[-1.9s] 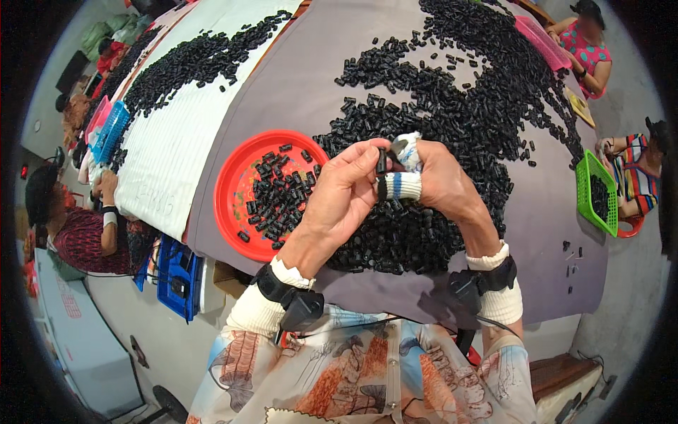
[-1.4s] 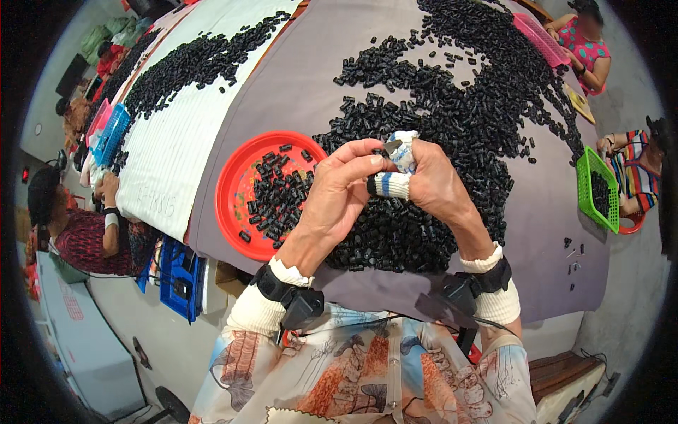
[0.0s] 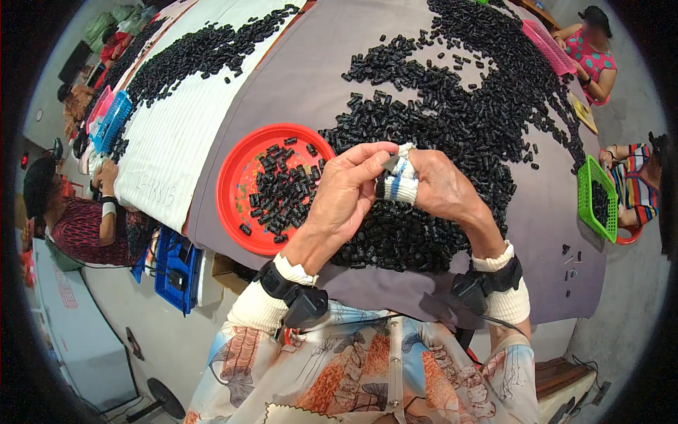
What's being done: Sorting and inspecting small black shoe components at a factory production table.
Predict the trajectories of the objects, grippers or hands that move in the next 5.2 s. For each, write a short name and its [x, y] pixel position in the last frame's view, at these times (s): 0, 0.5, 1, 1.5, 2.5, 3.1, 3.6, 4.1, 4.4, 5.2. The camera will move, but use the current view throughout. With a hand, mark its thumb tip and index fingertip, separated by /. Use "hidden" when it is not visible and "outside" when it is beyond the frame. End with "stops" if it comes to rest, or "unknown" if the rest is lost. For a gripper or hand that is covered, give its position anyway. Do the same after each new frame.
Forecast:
small metal trimming blade: [392, 163] [403, 147] [393, 155] [390, 152] [436, 156] [402, 155] [387, 160] [406, 145] [407, 151] [406, 153]
left hand: [381, 153]/[392, 148] [381, 153]/[393, 145] [375, 149]/[390, 144] [326, 142]/[336, 137] [403, 202]/[396, 192] [367, 146]/[386, 144] [370, 148]/[385, 146] [380, 148]/[390, 141] [379, 150]/[386, 136] [371, 152]/[380, 140]
right hand: [384, 187]/[396, 179] [385, 182]/[395, 174] [382, 188]/[396, 181] [386, 180]/[396, 176] [439, 177]/[436, 183] [387, 188]/[397, 179] [374, 193]/[384, 185] [384, 179]/[398, 162] [385, 177]/[394, 150] [383, 181]/[388, 153]

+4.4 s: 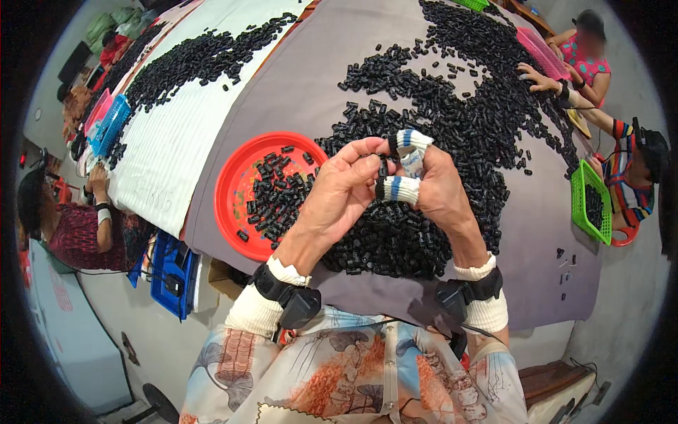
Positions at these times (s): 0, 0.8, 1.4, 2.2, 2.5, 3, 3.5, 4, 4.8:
small metal trimming blade: [403, 159] [401, 161] [397, 157] [390, 163] [387, 165] [387, 168] [388, 164] [393, 159] [393, 160]
right hand: [381, 184]/[390, 158] [379, 188]/[384, 161] [379, 189]/[384, 165] [375, 195]/[389, 185] [376, 198]/[386, 190] [377, 192]/[388, 190] stops

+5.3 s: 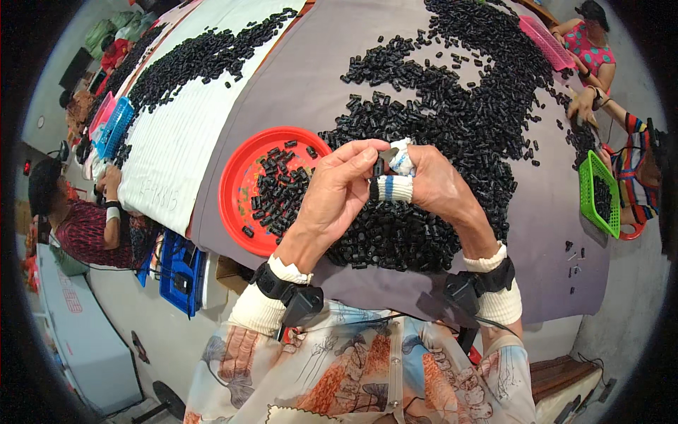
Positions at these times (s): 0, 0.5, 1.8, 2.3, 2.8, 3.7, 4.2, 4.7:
small metal trimming blade: [389, 155] [373, 166] [430, 141] [417, 143] [416, 136] stops
small black shoe component: [378, 166] [365, 174] hidden hidden hidden hidden hidden hidden
small black shoe component: hidden hidden [383, 152] [400, 152] [399, 149] [399, 143] [404, 142] [389, 144]
left hand: [369, 151]/[383, 146] [361, 152]/[372, 147] [375, 144]/[388, 145] [383, 140]/[403, 138] [383, 142]/[397, 143] [385, 135]/[400, 134] [390, 138]/[404, 130] [376, 133]/[392, 130]
right hand: [376, 187]/[389, 183] [371, 190]/[383, 186] [417, 168]/[416, 147] [400, 167]/[399, 139] [398, 162]/[398, 137] [396, 162]/[397, 125] [397, 158]/[396, 128] [413, 146]/[404, 146]

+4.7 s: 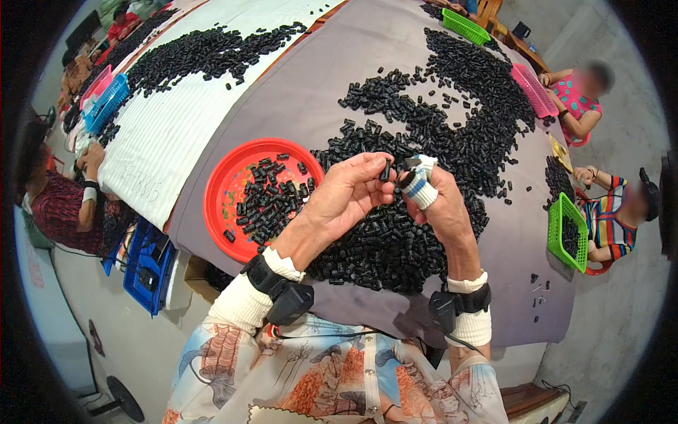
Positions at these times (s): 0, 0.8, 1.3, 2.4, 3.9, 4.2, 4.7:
small metal trimming blade: [411, 163] [394, 170] [391, 174] [390, 168] [390, 172] [399, 163] [396, 166]
right hand: [406, 175]/[396, 174] [380, 196]/[386, 194] [378, 196]/[385, 197] [381, 187]/[386, 185] stops

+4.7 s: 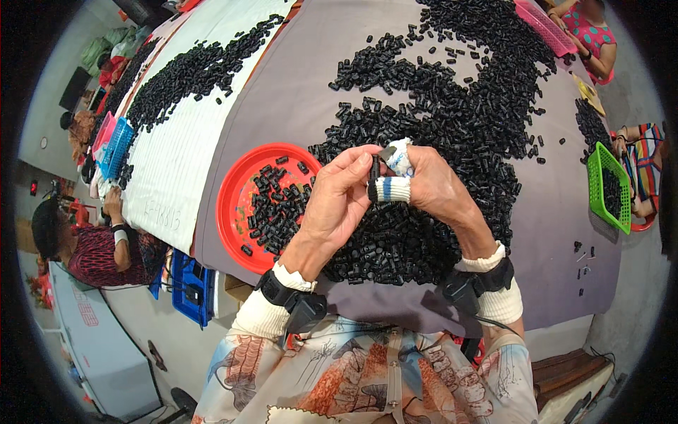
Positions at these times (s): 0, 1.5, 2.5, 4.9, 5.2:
small metal trimming blade: [387, 154] [381, 160] [438, 144] [409, 150] [405, 156]
left hand: [361, 157]/[377, 149] [362, 157]/[376, 148] [350, 201]/[348, 183] [365, 170]/[380, 162] [359, 167]/[372, 154]
right hand: [375, 188]/[384, 179] [372, 193]/[384, 185] [437, 166]/[438, 174] [390, 188]/[390, 173] [378, 195]/[386, 176]

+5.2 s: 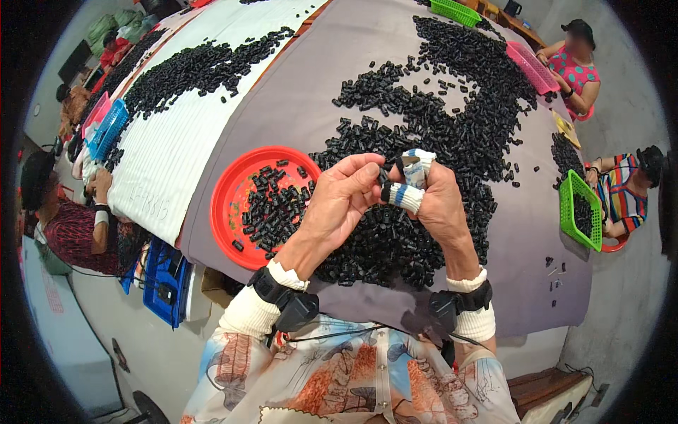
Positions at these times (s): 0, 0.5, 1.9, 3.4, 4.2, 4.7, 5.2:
small metal trimming blade: [409, 161] [401, 169] [391, 169] [389, 170] [383, 176] [385, 170] [378, 175]
right hand: [384, 191]/[391, 177] [383, 198]/[386, 170] [375, 197]/[384, 188] [374, 202]/[384, 195] [375, 200]/[385, 199] [370, 200]/[376, 195] [367, 205]/[379, 198]

